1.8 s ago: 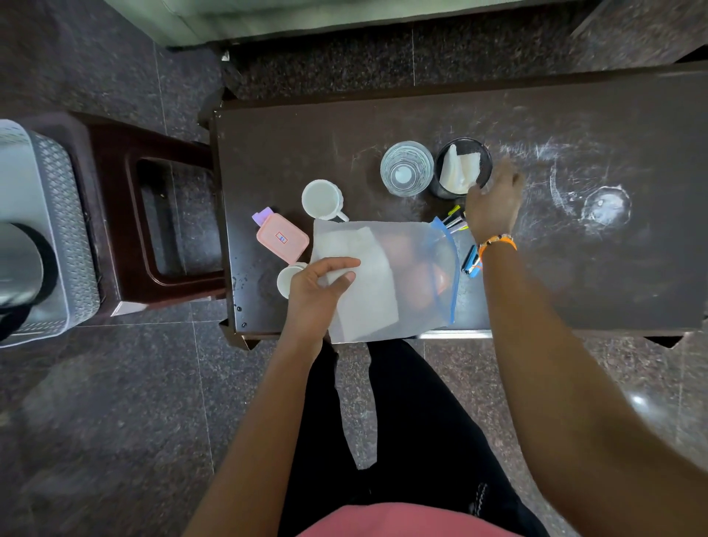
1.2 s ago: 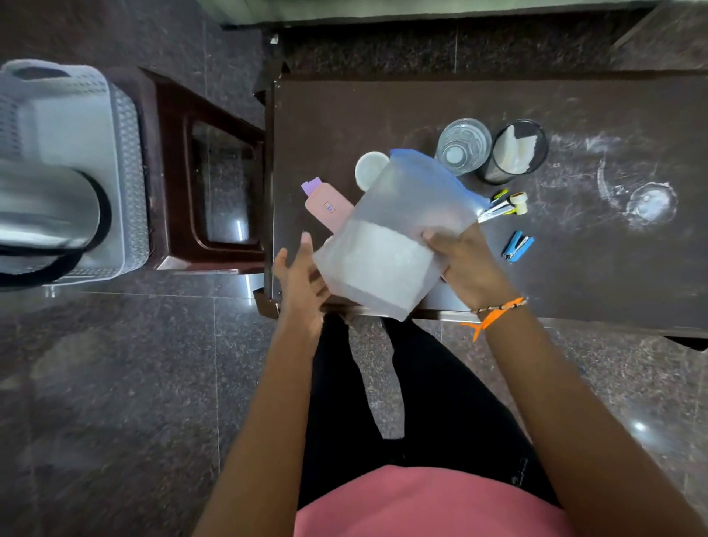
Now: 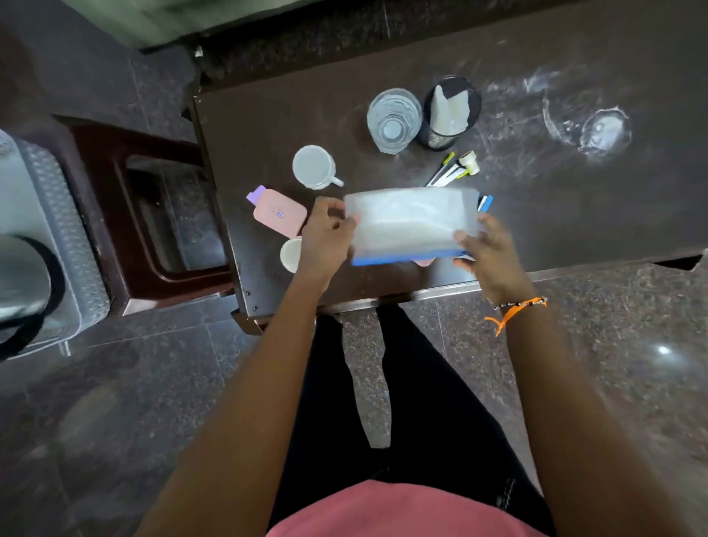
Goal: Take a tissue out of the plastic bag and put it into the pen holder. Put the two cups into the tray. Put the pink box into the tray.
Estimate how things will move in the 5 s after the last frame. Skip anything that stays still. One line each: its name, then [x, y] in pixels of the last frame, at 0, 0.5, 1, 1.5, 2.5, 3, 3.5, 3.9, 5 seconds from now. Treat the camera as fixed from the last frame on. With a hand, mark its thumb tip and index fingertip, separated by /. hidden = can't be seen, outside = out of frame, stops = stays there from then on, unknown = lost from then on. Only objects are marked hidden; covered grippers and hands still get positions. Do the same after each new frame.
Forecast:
clear zip plastic bag with tissues: [412, 225] [513, 163] stops
larger white cup: [314, 167] [314, 167] [314, 167] [312, 167] [287, 217] [4, 294] [26, 254] [26, 250] [25, 247]
smaller white cup: [292, 255] [292, 255] [292, 255] [301, 254] [247, 273] outside [51, 301] [64, 295] [48, 296]
left hand: [350, 212]/[342, 209] [386, 243]/[387, 245] [362, 224]/[362, 228] [314, 265]/[276, 274] [255, 295]/[265, 295] [23, 380]/[29, 367] [50, 334]/[60, 318] [77, 316]/[81, 319] [278, 254]/[286, 263]
right hand: [458, 233]/[464, 220] [501, 222]/[504, 220] [426, 239]/[430, 246] [331, 184]/[333, 178] [297, 225]/[308, 233] [36, 297]/[31, 321] [38, 273]/[59, 273] [48, 268]/[59, 256] [355, 235]/[349, 242]

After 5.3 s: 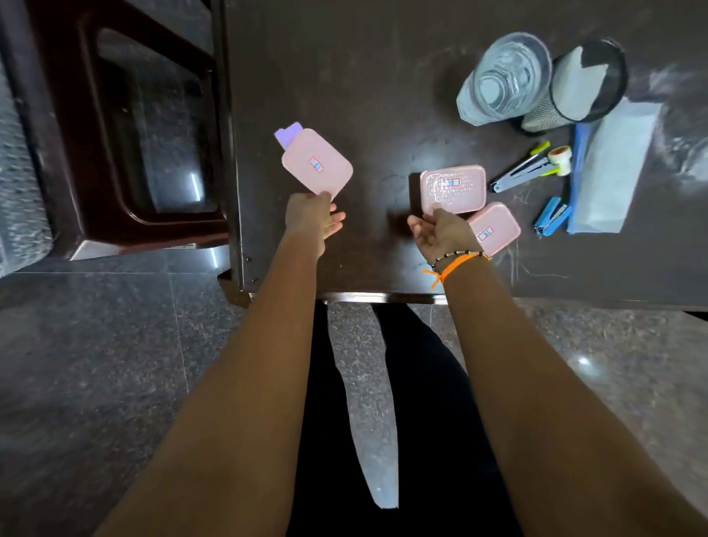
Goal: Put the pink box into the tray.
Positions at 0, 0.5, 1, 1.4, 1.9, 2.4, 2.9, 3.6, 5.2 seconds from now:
pink lidded box: [317, 164] [292, 167] outside outside outside outside outside hidden hidden
pink lidded box: [452, 189] [365, 173] [55, 120] outside outside outside outside stops
pink lidded box: [493, 228] [493, 228] [493, 228] [493, 228] [493, 228] [493, 228] [493, 228] [482, 234] outside
silver and lime-green stapler: [523, 169] [523, 169] [523, 169] [523, 169] [523, 169] [523, 169] [523, 169] [527, 170] outside
left hand: [328, 197]/[326, 198] [280, 203]/[278, 202] outside outside outside outside [270, 213]/[290, 206] [461, 230]/[455, 226] outside
right hand: [434, 208]/[423, 217] [371, 184]/[378, 201] [61, 137]/[38, 133] outside outside outside [329, 218]/[320, 213] [523, 194]/[515, 167] outside

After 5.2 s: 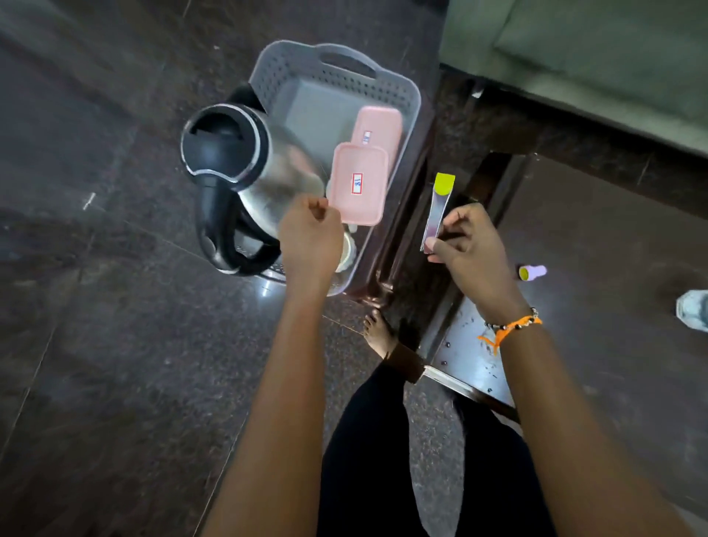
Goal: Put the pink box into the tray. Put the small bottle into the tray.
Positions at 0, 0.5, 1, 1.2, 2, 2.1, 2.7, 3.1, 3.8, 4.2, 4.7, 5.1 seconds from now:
pink lidded box: [358, 184] [336, 162] [319, 145] [333, 121] [345, 129] [346, 129] [333, 130] stops
small purple bottle: [532, 272] [532, 272] [532, 272] [532, 272] [532, 272] [532, 272] [532, 272] [532, 272] [554, 318] [565, 364] [406, 286] [345, 139]
small white bottle: outside outside outside outside outside outside outside outside [658, 378] [617, 367] [459, 276] [390, 130]
silver and lime-green stapler: [437, 213] [415, 155] [383, 66] [372, 86] [360, 99] stops
right hand: [431, 243]/[448, 227] [405, 188]/[421, 172] [401, 90]/[396, 75] [404, 88]/[388, 81] [415, 117]/[399, 108] [413, 128]/[398, 113] [464, 191]/[452, 184] [614, 361]/[599, 350] [665, 425]/[660, 405] [633, 387]/[622, 367] [459, 283]/[474, 277] [386, 134]/[383, 120]

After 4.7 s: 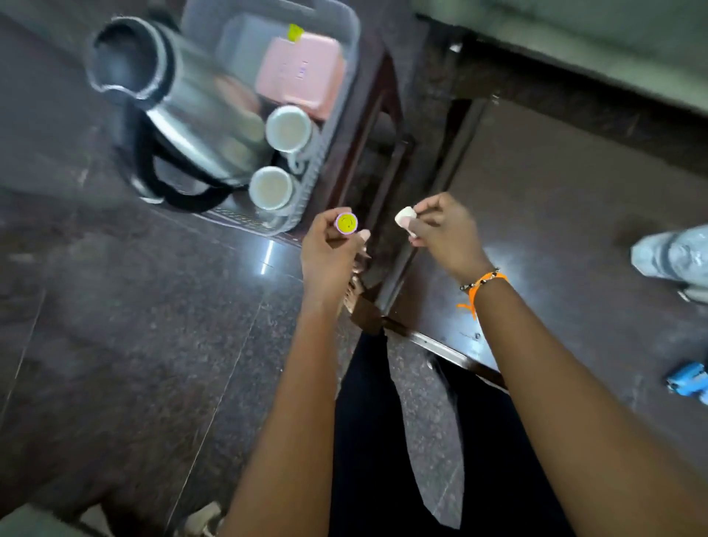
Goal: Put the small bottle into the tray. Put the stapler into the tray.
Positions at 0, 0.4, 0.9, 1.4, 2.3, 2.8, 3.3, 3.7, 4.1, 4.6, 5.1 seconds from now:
small purple bottle: [346, 224] [284, 70] [290, 18] [252, 49] stops
small white bottle: [406, 218] [330, 61] [345, 27] [345, 48] stops
small blue stapler: [688, 380] [688, 380] [688, 380] [688, 380] [688, 380] [688, 380] [672, 359] [585, 300] [450, 216] [299, 71] [259, 55]
left hand: [363, 235]/[353, 215] [291, 82]/[283, 62] [282, 26]/[293, 23] [307, 58]/[321, 36] [632, 341]/[649, 349] [672, 378]/[675, 385] [634, 362]/[637, 367] [538, 307]/[549, 305] [384, 241]/[400, 231] [278, 147]/[280, 127] [287, 135]/[292, 115]
right hand: [401, 222]/[414, 215] [316, 58]/[313, 43] [328, 14]/[334, 7] [356, 46]/[342, 34] [694, 372]/[692, 356] outside [675, 381]/[663, 367] [602, 313]/[617, 308] [461, 228]/[457, 209] [293, 74]/[302, 64] [264, 30]/[253, 23]

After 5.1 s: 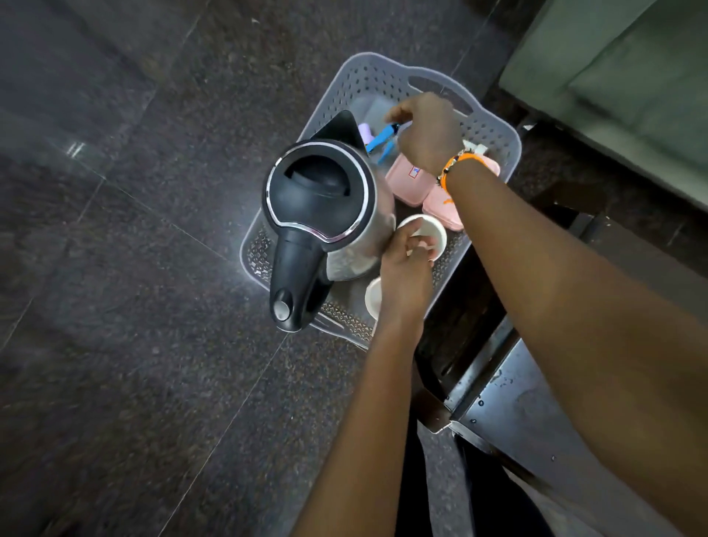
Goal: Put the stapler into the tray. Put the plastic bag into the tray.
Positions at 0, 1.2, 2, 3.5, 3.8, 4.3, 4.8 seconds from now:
clear zip plastic bag with tissues: outside outside outside [538, 294] [485, 152] [401, 136] [401, 136]
left hand: [417, 247]/[423, 223] outside outside [536, 323]/[503, 287] [467, 258]/[457, 222] [451, 252]/[462, 237] [619, 379]/[640, 375]
right hand: [408, 127]/[391, 112] outside outside [577, 357]/[599, 336] [530, 218]/[570, 203] [489, 196]/[465, 180] [665, 405]/[654, 389]

